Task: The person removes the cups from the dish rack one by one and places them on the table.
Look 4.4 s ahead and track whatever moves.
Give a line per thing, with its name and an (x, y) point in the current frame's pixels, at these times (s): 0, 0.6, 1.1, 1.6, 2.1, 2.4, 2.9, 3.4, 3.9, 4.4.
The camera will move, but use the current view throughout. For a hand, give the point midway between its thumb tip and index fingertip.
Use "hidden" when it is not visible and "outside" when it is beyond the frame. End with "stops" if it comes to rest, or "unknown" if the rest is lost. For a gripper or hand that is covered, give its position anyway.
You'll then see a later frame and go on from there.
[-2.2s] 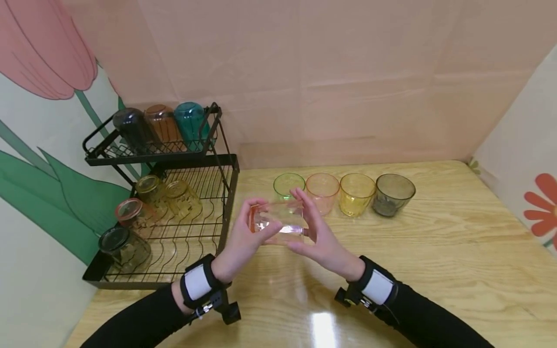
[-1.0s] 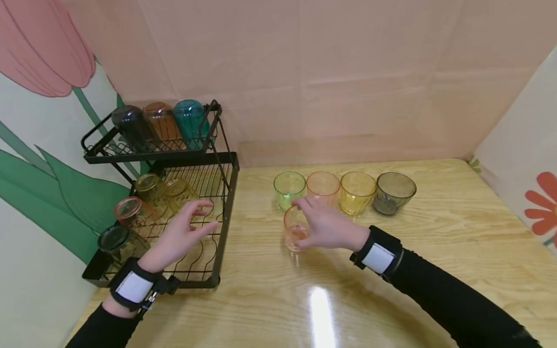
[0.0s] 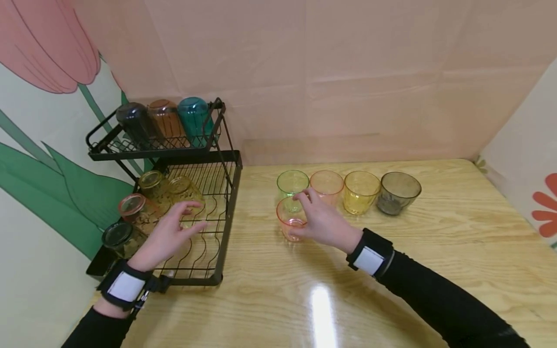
yellow glass cup: (185, 192) (185, 192) (185, 192) (190, 198) (185, 196) (178, 192) (183, 194) (238, 206) (289, 208) (303, 213)
left hand: (218, 212) (203, 184) (216, 173) (212, 186) (208, 184) (202, 181) (204, 183) (256, 200) (304, 204) (315, 208)
right hand: (305, 216) (317, 213) (340, 222) (341, 223) (341, 220) (342, 218) (345, 215) (336, 201) (341, 188) (323, 201)

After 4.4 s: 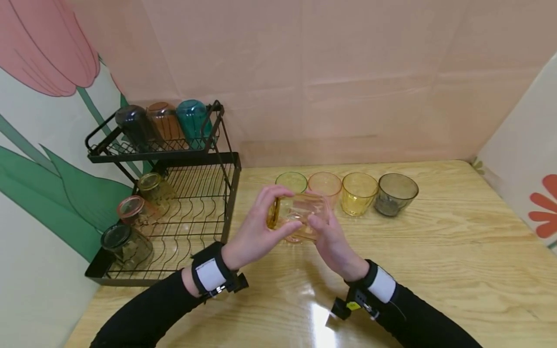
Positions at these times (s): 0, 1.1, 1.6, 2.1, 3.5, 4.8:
yellow glass cup: (298, 215) (338, 216) (332, 227) (332, 228) (330, 219) (331, 219)
smoky gray glass cup: (127, 246) (127, 246) (127, 246) (127, 246) (127, 246) (139, 250)
left hand: (312, 209) (255, 216) (249, 218) (248, 219) (202, 212) (155, 235)
right hand: (320, 202) (342, 213) (337, 226) (338, 223) (346, 218) (352, 221)

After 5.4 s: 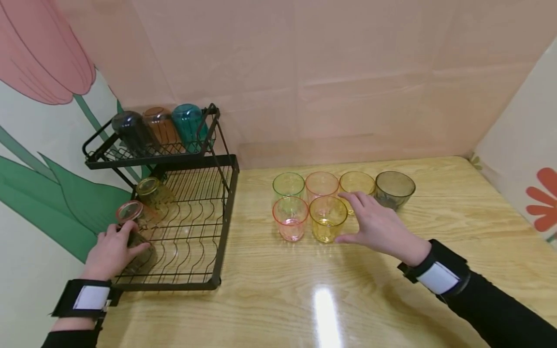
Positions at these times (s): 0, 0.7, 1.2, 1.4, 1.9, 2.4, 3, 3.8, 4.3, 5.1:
smoky gray glass cup: (136, 252) (127, 236) (165, 225) (193, 219) (263, 214) (316, 209) (320, 213) (369, 201) (372, 217) (363, 222)
left hand: (157, 239) (146, 222) (187, 213) (216, 208) (291, 209) (344, 206) (346, 209) (259, 216) (241, 220) (236, 220)
right hand: (351, 218) (352, 213) (353, 209) (351, 206) (343, 186) (342, 184) (339, 196) (387, 184) (379, 210) (370, 217)

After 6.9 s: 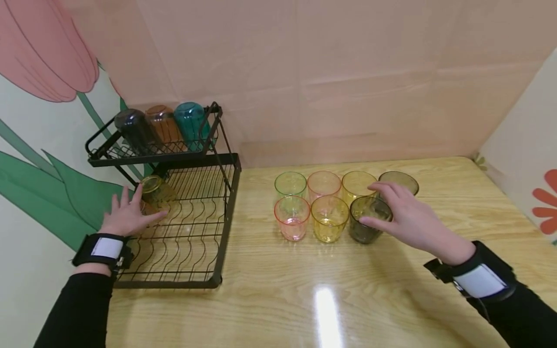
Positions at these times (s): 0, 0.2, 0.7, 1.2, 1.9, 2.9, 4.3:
pink glass cup: (143, 221) (144, 222) (147, 223) (143, 214) (184, 200) (326, 208) (413, 184)
left hand: (167, 198) (169, 205) (170, 216) (165, 209) (207, 194) (349, 213) (274, 206)
right hand: (379, 204) (378, 203) (378, 203) (377, 203) (373, 204) (365, 189) (434, 170)

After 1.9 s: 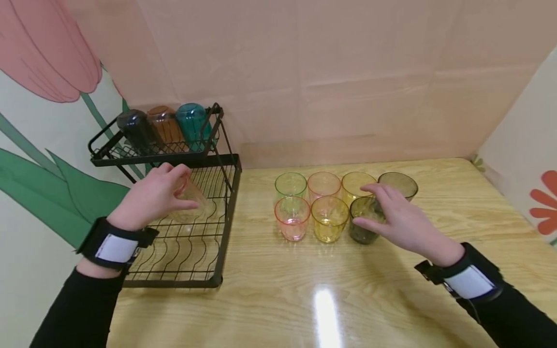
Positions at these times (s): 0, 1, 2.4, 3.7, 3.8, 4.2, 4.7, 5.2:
pink glass cup: (187, 198) (326, 205) (411, 184) (406, 228) (407, 228) (412, 227) (406, 221) (413, 218)
left hand: (209, 194) (349, 212) (274, 206) (257, 214) (256, 215) (249, 217) (233, 217) (199, 187)
right hand: (372, 204) (364, 189) (432, 171) (415, 222) (421, 221) (431, 225) (424, 217) (413, 212)

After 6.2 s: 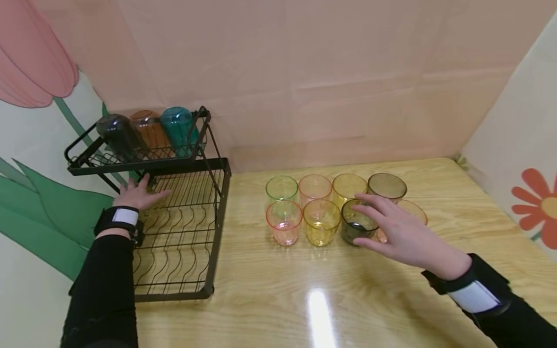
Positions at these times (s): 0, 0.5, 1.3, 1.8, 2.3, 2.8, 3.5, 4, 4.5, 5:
yellow glass cup: hidden (154, 209) (148, 206) (148, 208) (178, 212) (254, 215) (313, 225) (314, 226) (325, 222) (311, 261)
left hand: (173, 182) (172, 198) (168, 197) (169, 200) (201, 206) (277, 217) (328, 224) (291, 227) (243, 223) (239, 229)
right hand: (367, 225) (367, 226) (366, 228) (364, 230) (358, 228) (347, 203) (334, 209) (337, 211) (333, 218) (312, 266)

